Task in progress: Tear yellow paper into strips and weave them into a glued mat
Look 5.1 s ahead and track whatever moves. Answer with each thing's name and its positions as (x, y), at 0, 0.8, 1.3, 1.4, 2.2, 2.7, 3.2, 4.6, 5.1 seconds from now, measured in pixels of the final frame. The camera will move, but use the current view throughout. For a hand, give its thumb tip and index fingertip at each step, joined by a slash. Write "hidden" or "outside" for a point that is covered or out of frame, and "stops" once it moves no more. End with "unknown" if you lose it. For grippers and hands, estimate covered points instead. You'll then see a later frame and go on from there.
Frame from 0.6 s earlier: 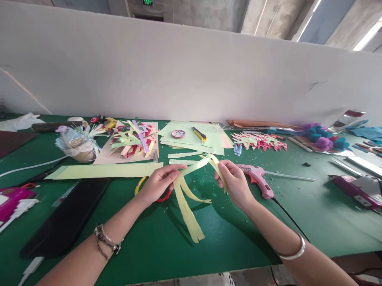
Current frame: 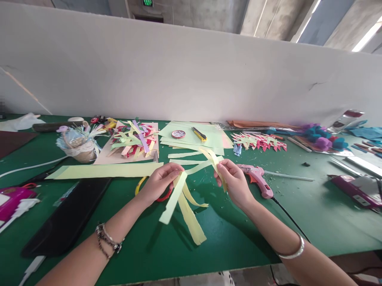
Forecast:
woven bunch of yellow paper strips: (186, 182) (188, 180) (188, 180) (188, 180) (192, 183) (192, 185) (192, 185) (201, 194) (203, 198)
left hand: (181, 170)/(182, 173) (179, 172)/(181, 163) (180, 172)/(182, 163) (180, 171)/(182, 163) (184, 172)/(183, 172) (185, 174)/(183, 176) (185, 174)/(183, 176) (191, 180)/(192, 180) (194, 184)/(197, 184)
right hand: (218, 164)/(218, 170) (208, 174)/(205, 174) (210, 171)/(202, 182) (210, 171)/(202, 183) (207, 173)/(207, 182) (205, 176)/(205, 184) (206, 175)/(207, 184) (200, 183)/(198, 188) (199, 184)/(203, 194)

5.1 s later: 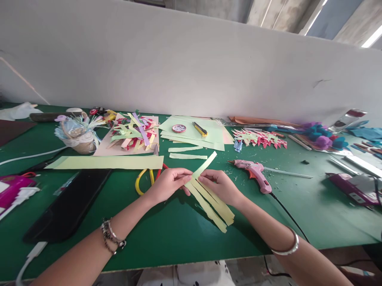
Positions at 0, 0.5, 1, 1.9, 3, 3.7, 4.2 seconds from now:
woven bunch of yellow paper strips: (202, 191) (202, 192) (202, 193) (205, 195) (204, 208) stops
left hand: (194, 177)/(197, 177) (194, 178)/(196, 174) (193, 179)/(196, 174) (195, 184)/(193, 188) (188, 210)/(190, 213) (189, 231)/(192, 216) (193, 220)/(190, 214)
right hand: (199, 177)/(202, 187) (198, 179)/(202, 188) (197, 179)/(203, 185) (199, 176)/(205, 184) (194, 193)/(201, 193) (217, 220)/(211, 208) (221, 227)/(213, 214)

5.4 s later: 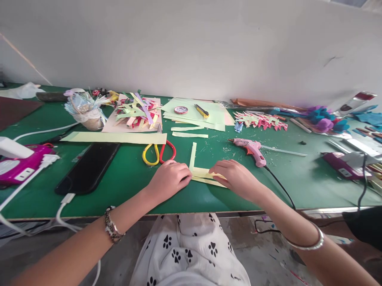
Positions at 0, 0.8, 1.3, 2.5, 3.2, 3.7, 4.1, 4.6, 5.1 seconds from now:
woven bunch of yellow paper strips: (201, 174) (199, 177) (203, 176) (204, 175) (203, 174) (201, 171) (200, 170) (193, 166) (192, 165)
left hand: (190, 175)/(190, 180) (198, 180)/(191, 179) (193, 180)/(190, 179) (192, 181)/(191, 179) (197, 181)/(189, 180) (197, 174)/(192, 180) (192, 172)/(191, 178) stops
right hand: (215, 175)/(212, 177) (206, 161)/(203, 168) (222, 188)/(216, 186) (229, 189)/(228, 192) (218, 184)/(219, 186) (216, 164)/(209, 170) (213, 166)/(215, 148) (200, 172)/(196, 166) (200, 170)/(191, 172)

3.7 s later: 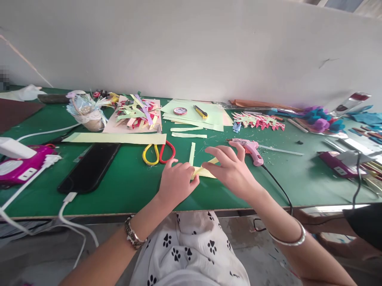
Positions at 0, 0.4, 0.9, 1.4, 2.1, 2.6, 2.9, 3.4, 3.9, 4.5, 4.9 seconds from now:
woven bunch of yellow paper strips: (199, 170) (198, 169) (192, 165) (191, 164) (189, 167) (196, 168) (197, 168) (198, 168) (194, 169) (191, 168) (190, 166)
left hand: (196, 173)/(191, 179) (190, 170)/(190, 177) (191, 171)/(190, 175) (192, 169)/(190, 176) (189, 166)/(187, 164) (188, 167)/(189, 169) (188, 167)/(190, 170) (188, 167)/(190, 169) (193, 169)/(190, 168) (188, 163)/(186, 169) (188, 162)/(184, 170)
right hand: (213, 163)/(207, 168) (211, 164)/(212, 147) (198, 171)/(194, 166) (199, 169)/(190, 171) (192, 175)/(189, 170) (218, 168)/(214, 160) (219, 169)/(214, 162) (217, 167)/(214, 164) (189, 158)/(184, 158) (186, 149)/(182, 153) (202, 139)/(197, 137)

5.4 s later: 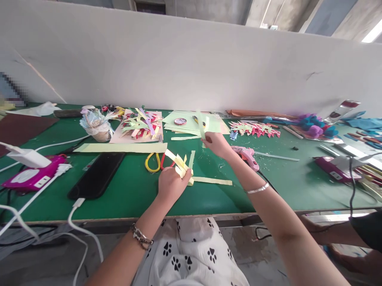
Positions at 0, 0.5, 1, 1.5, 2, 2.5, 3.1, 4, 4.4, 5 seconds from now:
woven bunch of yellow paper strips: (190, 173) (189, 173) (188, 173) (188, 173) (191, 175) (198, 176) (199, 178) (201, 180) stops
pale yellow-green paper strip: (202, 131) (205, 181) (198, 190) (197, 192) (195, 193) (193, 195) (193, 196) stops
left hand: (188, 170)/(184, 178) (188, 170)/(183, 178) (188, 169)/(183, 181) (189, 170)/(183, 181) (193, 170)/(185, 178) (194, 169)/(188, 176) (190, 168)/(189, 177) (192, 175)/(192, 176) (194, 179)/(193, 177) (190, 176)/(193, 180)
right hand: (204, 142)/(203, 144) (202, 181)/(198, 184) (200, 187)/(193, 190) (200, 188)/(196, 193) (199, 196)/(192, 192) (200, 197)/(193, 192) (200, 197)/(192, 193) (202, 198)/(194, 193) (200, 198)/(192, 192) (192, 222)/(191, 195)

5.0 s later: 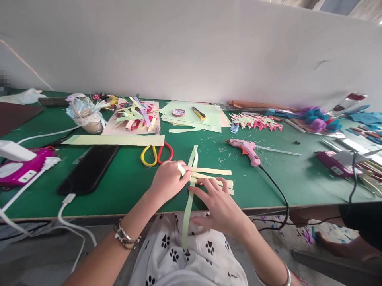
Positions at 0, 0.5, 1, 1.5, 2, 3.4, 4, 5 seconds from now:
woven bunch of yellow paper strips: (202, 176) (198, 173) (196, 173) (192, 174) (199, 175) stops
pale yellow-green paper strip: (191, 194) (192, 192) (196, 173) (195, 165) (195, 163) (194, 165) (196, 162) (197, 161)
left hand: (189, 171)/(191, 175) (188, 171)/(191, 177) (189, 172)/(190, 177) (195, 181)/(189, 178) stops
right hand: (191, 218)/(190, 190) (197, 184)/(192, 188) (195, 179)/(200, 184) (195, 178)/(204, 180) (204, 174)/(197, 173) (201, 172)/(206, 174) (202, 161)/(198, 159) (198, 156)/(193, 156)

